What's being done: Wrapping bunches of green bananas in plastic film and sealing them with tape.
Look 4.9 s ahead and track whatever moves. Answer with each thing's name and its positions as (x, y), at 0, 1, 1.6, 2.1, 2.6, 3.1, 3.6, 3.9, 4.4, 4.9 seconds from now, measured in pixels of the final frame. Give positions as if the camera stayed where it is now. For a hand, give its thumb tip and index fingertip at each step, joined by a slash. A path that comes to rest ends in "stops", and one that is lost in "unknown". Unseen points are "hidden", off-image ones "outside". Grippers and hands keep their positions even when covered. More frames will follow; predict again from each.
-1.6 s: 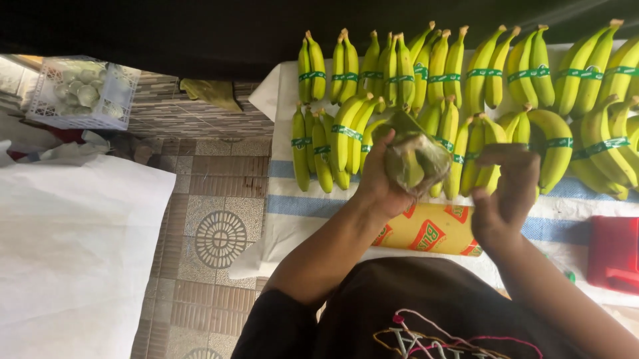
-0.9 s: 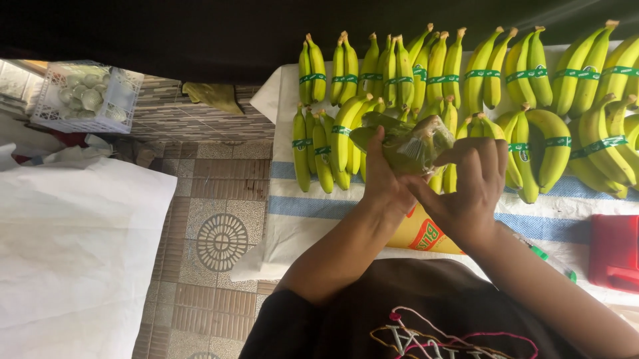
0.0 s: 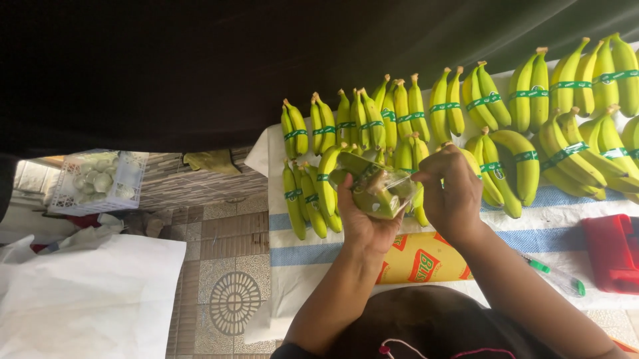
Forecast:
film-wrapped green banana bunch: (377, 185) (394, 199) (408, 195) (540, 356) outside outside outside hidden hidden hidden
green banana bunch with tape band: (329, 179) (329, 179) (329, 179) (329, 179) (329, 179) (329, 179) (329, 179) (329, 179) (335, 174) (345, 183)
left hand: (349, 173)/(376, 172) (370, 183)/(396, 188) (407, 182)/(402, 172) outside/(551, 345) outside/(521, 353) (402, 340)/(390, 324) (378, 321)/(369, 305) (328, 266)/(323, 269) (345, 156)/(315, 136) (352, 166)/(328, 146)
right hand: (417, 171)/(424, 178) (413, 165)/(394, 152) (503, 202)/(442, 192) outside/(568, 332) outside outside outside (618, 303)/outside (478, 247)/(489, 228) (433, 226)/(448, 198)

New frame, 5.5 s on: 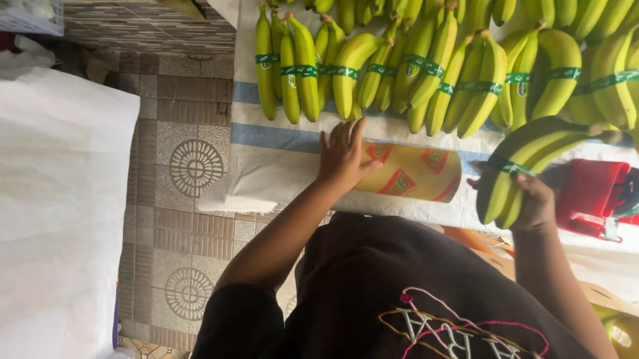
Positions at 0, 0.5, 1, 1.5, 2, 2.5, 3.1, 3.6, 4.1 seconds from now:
green banana bunch with tape band: (519, 166) (509, 184) (517, 177) (478, 150) (408, 152) (403, 158) (390, 199) (392, 195) (392, 191)
yellow roll of plastic film: (401, 171) (393, 191) (392, 191) (392, 192) (395, 203) (394, 206) stops
left hand: (381, 166)/(363, 120) (405, 196)/(399, 166) (426, 184)/(420, 180) (398, 193)/(390, 193) (418, 191)/(421, 187) (455, 225)/(467, 206) (417, 132)/(411, 132) (386, 134)/(387, 143) (407, 135)/(394, 133)
right hand: (516, 179)/(496, 160) (511, 198)/(478, 169) (512, 193)/(487, 169) (482, 155)/(464, 141) (413, 141)/(415, 128) (395, 157)/(399, 166) (382, 194)/(376, 182) (431, 164)/(407, 174) (435, 151)/(430, 164)

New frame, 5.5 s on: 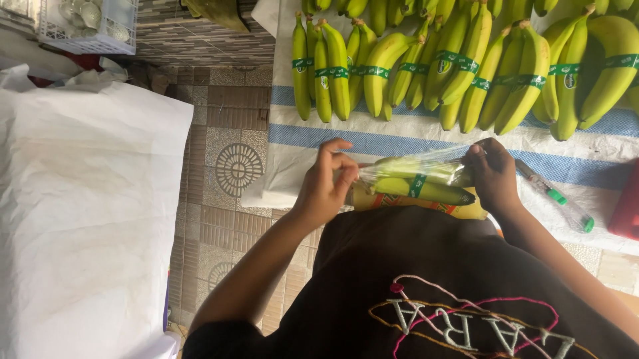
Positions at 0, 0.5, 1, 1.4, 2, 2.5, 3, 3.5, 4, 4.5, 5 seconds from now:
green banana bunch with tape band: (417, 182) (417, 181) (416, 181) (419, 185) (416, 187) (418, 190) (420, 193) (405, 191) (404, 184) (406, 171) (410, 156)
left hand: (356, 169)/(351, 148) (371, 172)/(372, 170) (372, 150)/(374, 156) (366, 161)/(364, 168) (372, 167)/(381, 162) (395, 170)/(387, 170) (390, 173)/(385, 173) (387, 173)/(381, 176) (362, 177)/(358, 186) (367, 168)/(363, 175) (362, 159)/(369, 173)
right hand: (475, 143)/(469, 155) (473, 144)/(468, 155) (475, 151)/(468, 164) (460, 170)/(462, 168) (433, 172)/(428, 178) (446, 168)/(436, 165) (441, 176)/(432, 174) (410, 205)/(413, 174) (415, 183)/(413, 159) (405, 175)/(412, 145) (435, 178)/(412, 133)

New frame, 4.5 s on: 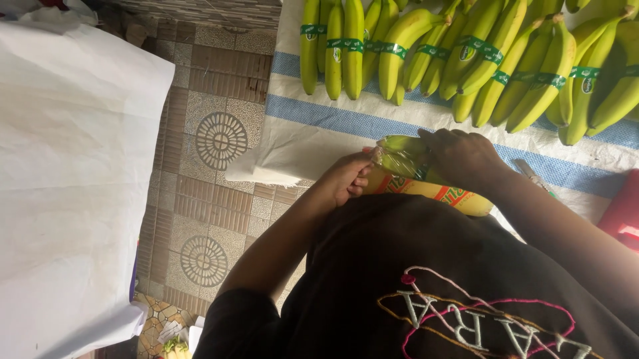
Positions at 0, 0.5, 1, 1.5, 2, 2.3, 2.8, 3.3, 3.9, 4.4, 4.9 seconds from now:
green banana bunch with tape band: (417, 160) (424, 144) (434, 158) (435, 176) (452, 188) (443, 163) (447, 155) (464, 145) (462, 111) (460, 108) (464, 103)
green and clear utility knife: (539, 182) (539, 182) (539, 182) (539, 182) (539, 182) (539, 182) (539, 182) (549, 194) (539, 231) (488, 185) (498, 182)
left hand: (377, 152)/(372, 159) (374, 142)/(378, 158) (365, 140)/(366, 144) (394, 173)/(379, 124) (452, 221)/(436, 176) (423, 166)/(425, 165) (460, 145)/(458, 141) (438, 149)/(471, 135) (441, 106)/(445, 133) (439, 104)/(434, 134) (440, 98)/(439, 128)
right hand: (417, 164)/(426, 132) (448, 169)/(430, 119) (454, 190)/(422, 154) (463, 206)/(422, 187) (468, 169)/(448, 164) (539, 162)/(547, 148) (466, 189)/(473, 125) (550, 187)/(571, 170) (528, 237)/(536, 217) (514, 196)/(498, 187) (528, 197)/(508, 191)

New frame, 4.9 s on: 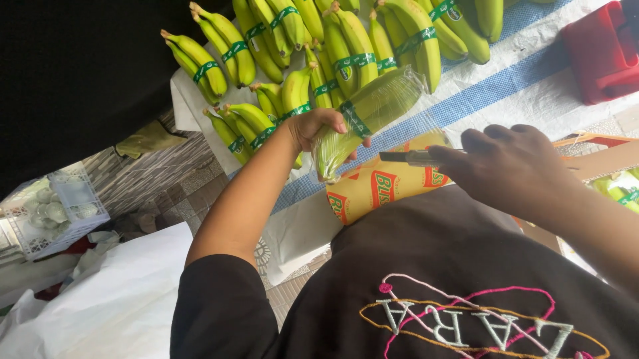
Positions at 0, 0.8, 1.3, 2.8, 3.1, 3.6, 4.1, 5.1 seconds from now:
green banana bunch with tape band: (363, 117) (355, 109) (346, 111) (347, 97) (366, 102) (369, 115) (314, 103) (269, 110)
green and clear utility knife: (434, 159) (474, 137) (423, 179) hidden hidden hidden (507, 142) (507, 142)
left hand: (342, 131)/(366, 145) (331, 125)/(361, 133) (331, 128)/(351, 139) (325, 104)/(376, 83) (338, 96)/(392, 93) (337, 110)/(388, 119) (292, 107)/(328, 66) (239, 125)/(275, 69)
right hand: (468, 151)/(448, 159) (518, 167)/(489, 145) (429, 170)/(423, 173) (450, 72)/(430, 65) (397, 18)/(388, 29) (386, 40)/(384, 46) (383, 118)/(388, 136) (374, 134)/(378, 148)

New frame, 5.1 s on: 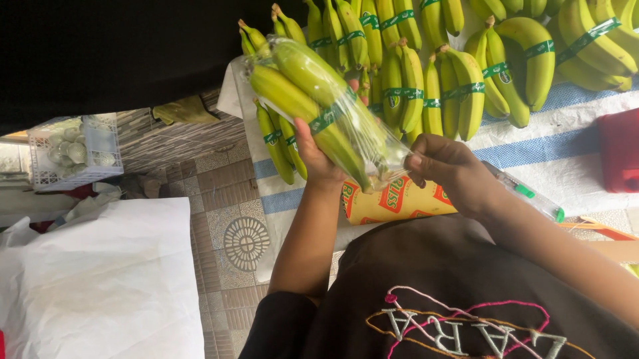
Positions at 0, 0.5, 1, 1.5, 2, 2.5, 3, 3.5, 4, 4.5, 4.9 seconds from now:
green banana bunch with tape band: (324, 113) (363, 109) (356, 111) (384, 110) (459, 89) (450, 103) (446, 110) (450, 120) (440, 151) (405, 126) (375, 102)
left hand: (295, 118)/(339, 80) (336, 111)/(368, 96) (317, 107)/(361, 99) (343, 97)/(398, 96) (426, 121)/(437, 130) (443, 152)/(406, 98) (436, 148)/(406, 102) (427, 168)/(410, 108) (421, 186)/(410, 126) (402, 155)/(414, 110) (343, 104)/(388, 97)
right hand: (409, 159)/(408, 171) (412, 137)/(427, 135) (424, 119)/(430, 128) (439, 106)/(422, 82) (531, 69)/(506, 92) (474, 108)/(477, 106) (467, 122)/(472, 113) (538, 95)/(511, 124) (486, 102)/(474, 84) (582, 69)/outside (441, 160)/(443, 124)

